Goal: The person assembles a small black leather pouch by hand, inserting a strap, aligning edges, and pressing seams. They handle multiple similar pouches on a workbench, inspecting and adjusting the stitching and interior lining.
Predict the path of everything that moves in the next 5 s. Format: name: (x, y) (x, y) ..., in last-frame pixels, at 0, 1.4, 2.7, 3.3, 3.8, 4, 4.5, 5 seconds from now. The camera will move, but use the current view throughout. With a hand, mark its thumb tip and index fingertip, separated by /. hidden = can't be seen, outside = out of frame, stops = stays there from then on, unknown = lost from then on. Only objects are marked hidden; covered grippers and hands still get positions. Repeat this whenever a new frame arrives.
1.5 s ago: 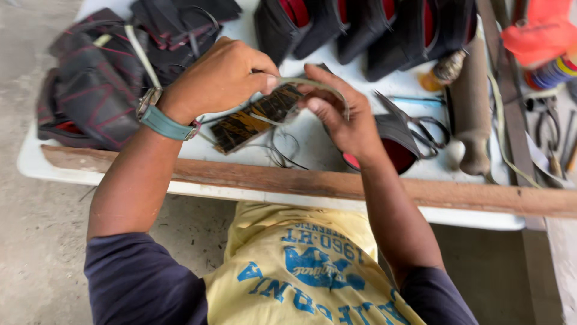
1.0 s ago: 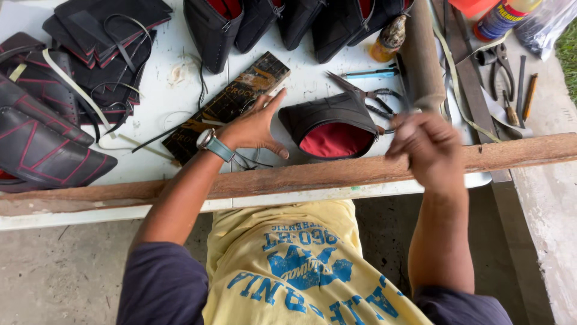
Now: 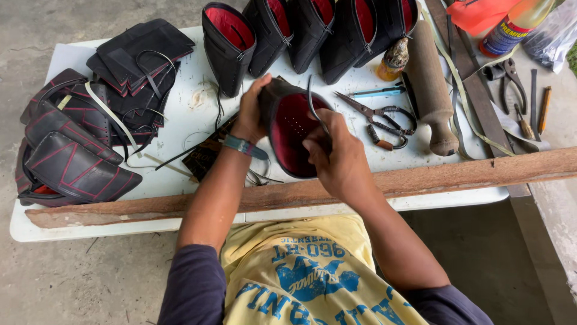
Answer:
black leather pouch with red lining: (294, 125) (301, 133) (303, 132) (305, 133) (305, 133) (304, 132) (306, 134) (309, 139)
left hand: (269, 73)/(284, 82) (279, 85)/(289, 94) (279, 83)/(291, 92) (280, 83)/(291, 92) (280, 83)/(292, 92) (278, 82)/(290, 91) (283, 83)/(294, 93) (288, 86)/(298, 96)
right hand: (308, 141)/(309, 123) (296, 135)/(283, 125) (284, 136)/(287, 130) (286, 136)/(282, 116) (286, 134)/(284, 123) (289, 129)/(285, 118) (294, 141)/(296, 154) (301, 152)/(303, 163)

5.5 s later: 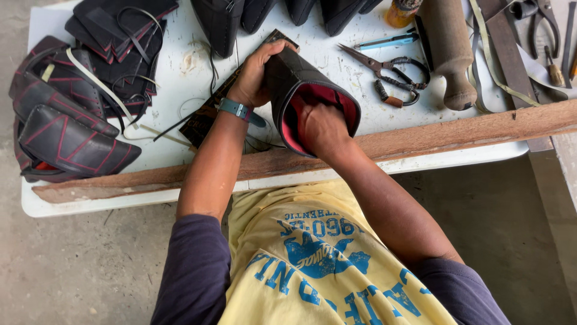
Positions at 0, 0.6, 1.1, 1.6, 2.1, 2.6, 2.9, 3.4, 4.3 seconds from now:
black leather pouch with red lining: (311, 101) (351, 101) (318, 96) (313, 88) (310, 88) (312, 89) (311, 89) (311, 88) (312, 78)
left hand: (280, 43)/(292, 52) (273, 93)/(296, 82) (311, 28)/(322, 48) (289, 29)/(305, 47) (289, 24)/(303, 42) (290, 27)/(307, 44) (290, 26)/(305, 44) (290, 25)/(304, 43) (288, 22)/(298, 43)
right hand: (304, 111)/(296, 104) (306, 116)/(303, 102) (296, 117)/(300, 110) (302, 113)/(303, 104) (295, 108)/(296, 106) (292, 114)/(292, 94) (290, 115)/(291, 94) (290, 114)/(291, 93) (289, 106)/(295, 75)

